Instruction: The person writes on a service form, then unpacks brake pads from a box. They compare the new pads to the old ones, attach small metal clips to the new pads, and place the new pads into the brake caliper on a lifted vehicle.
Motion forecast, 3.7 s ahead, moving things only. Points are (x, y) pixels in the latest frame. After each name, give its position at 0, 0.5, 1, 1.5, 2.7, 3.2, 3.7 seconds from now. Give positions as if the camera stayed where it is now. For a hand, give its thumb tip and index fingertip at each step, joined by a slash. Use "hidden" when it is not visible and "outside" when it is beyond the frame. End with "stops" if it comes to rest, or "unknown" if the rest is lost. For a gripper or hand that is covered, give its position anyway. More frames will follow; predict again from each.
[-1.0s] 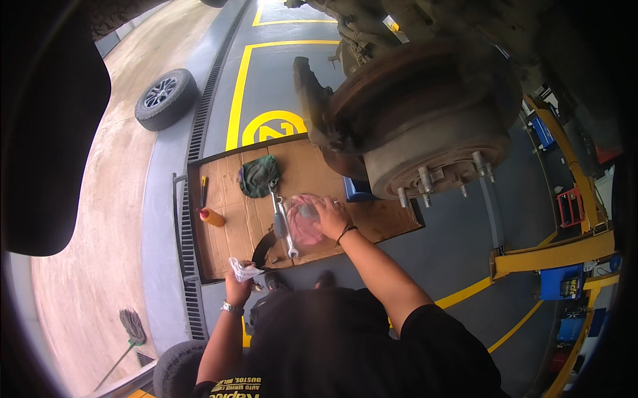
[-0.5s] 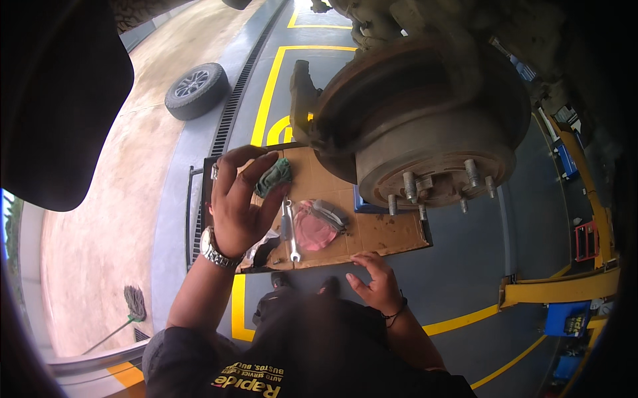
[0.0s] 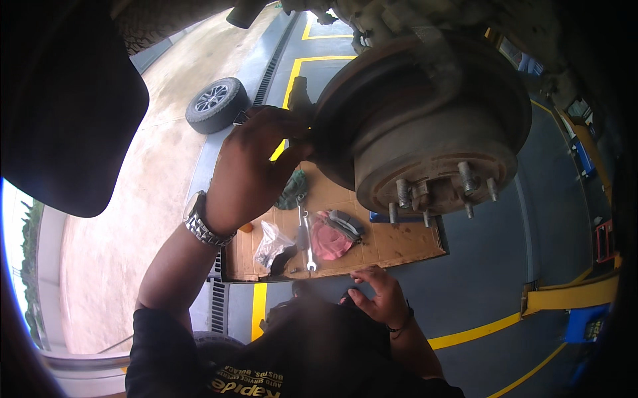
left hand: (299, 149)/(303, 132) (301, 148)/(312, 139) (317, 144)/(326, 135) (317, 156)/(317, 140) (320, 152)/(318, 125) (307, 156)/(322, 142) (308, 157)/(318, 147)
right hand: (353, 290)/(356, 274) (346, 207)/(349, 184) (350, 169)/(355, 156) (346, 173)/(348, 154) (268, 111)/(264, 77) (350, 299)/(364, 270) (325, 281)/(329, 270)

